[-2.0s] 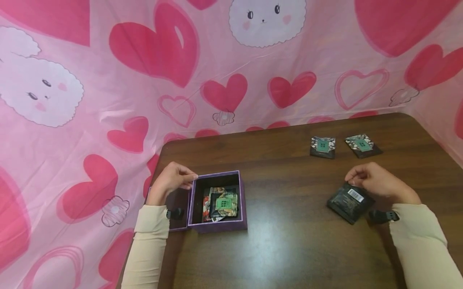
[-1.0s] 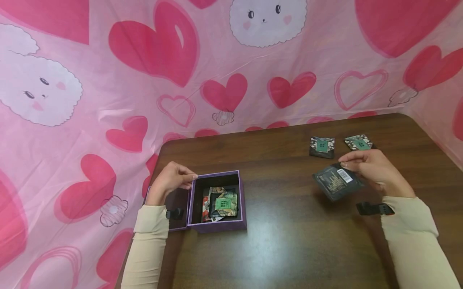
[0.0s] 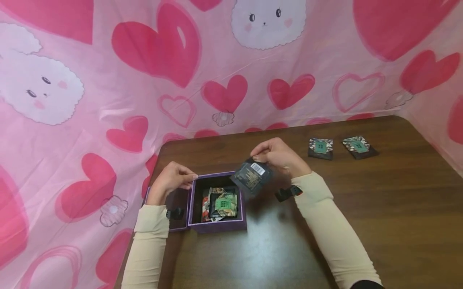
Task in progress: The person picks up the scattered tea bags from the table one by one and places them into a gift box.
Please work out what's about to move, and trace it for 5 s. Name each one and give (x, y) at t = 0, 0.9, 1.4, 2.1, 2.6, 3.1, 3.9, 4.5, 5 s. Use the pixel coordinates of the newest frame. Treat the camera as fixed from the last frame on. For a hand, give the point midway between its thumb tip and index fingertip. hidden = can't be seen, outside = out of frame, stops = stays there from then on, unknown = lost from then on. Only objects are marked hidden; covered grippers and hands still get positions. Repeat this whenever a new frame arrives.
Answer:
black tea bag with barcode: (250, 176) (214, 184) (223, 206) stops
right hand: (252, 158) (213, 165) (222, 164) (263, 147) (310, 132) (332, 128) (337, 141) (335, 141) (340, 140)

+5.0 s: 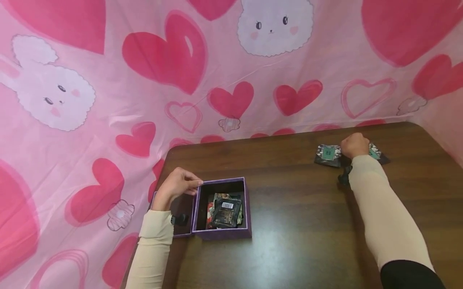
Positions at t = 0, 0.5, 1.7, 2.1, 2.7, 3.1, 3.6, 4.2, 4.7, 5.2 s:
green and white floral tea bag: (328, 155) (330, 150) (308, 141) (281, 155) (220, 187) (215, 187) (218, 196) (225, 203) stops
right hand: (349, 147) (347, 141) (324, 131) (293, 144) (227, 171) (221, 171) (224, 176) (255, 158) (315, 141) unknown

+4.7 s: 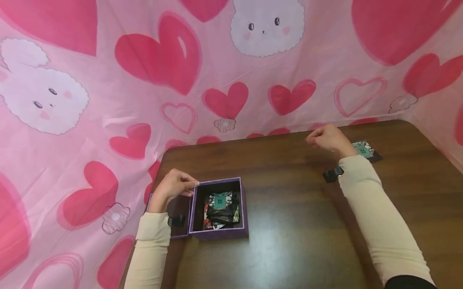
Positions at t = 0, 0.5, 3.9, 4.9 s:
green and white floral tea bag: (366, 152) (366, 152) (372, 135) (319, 150)

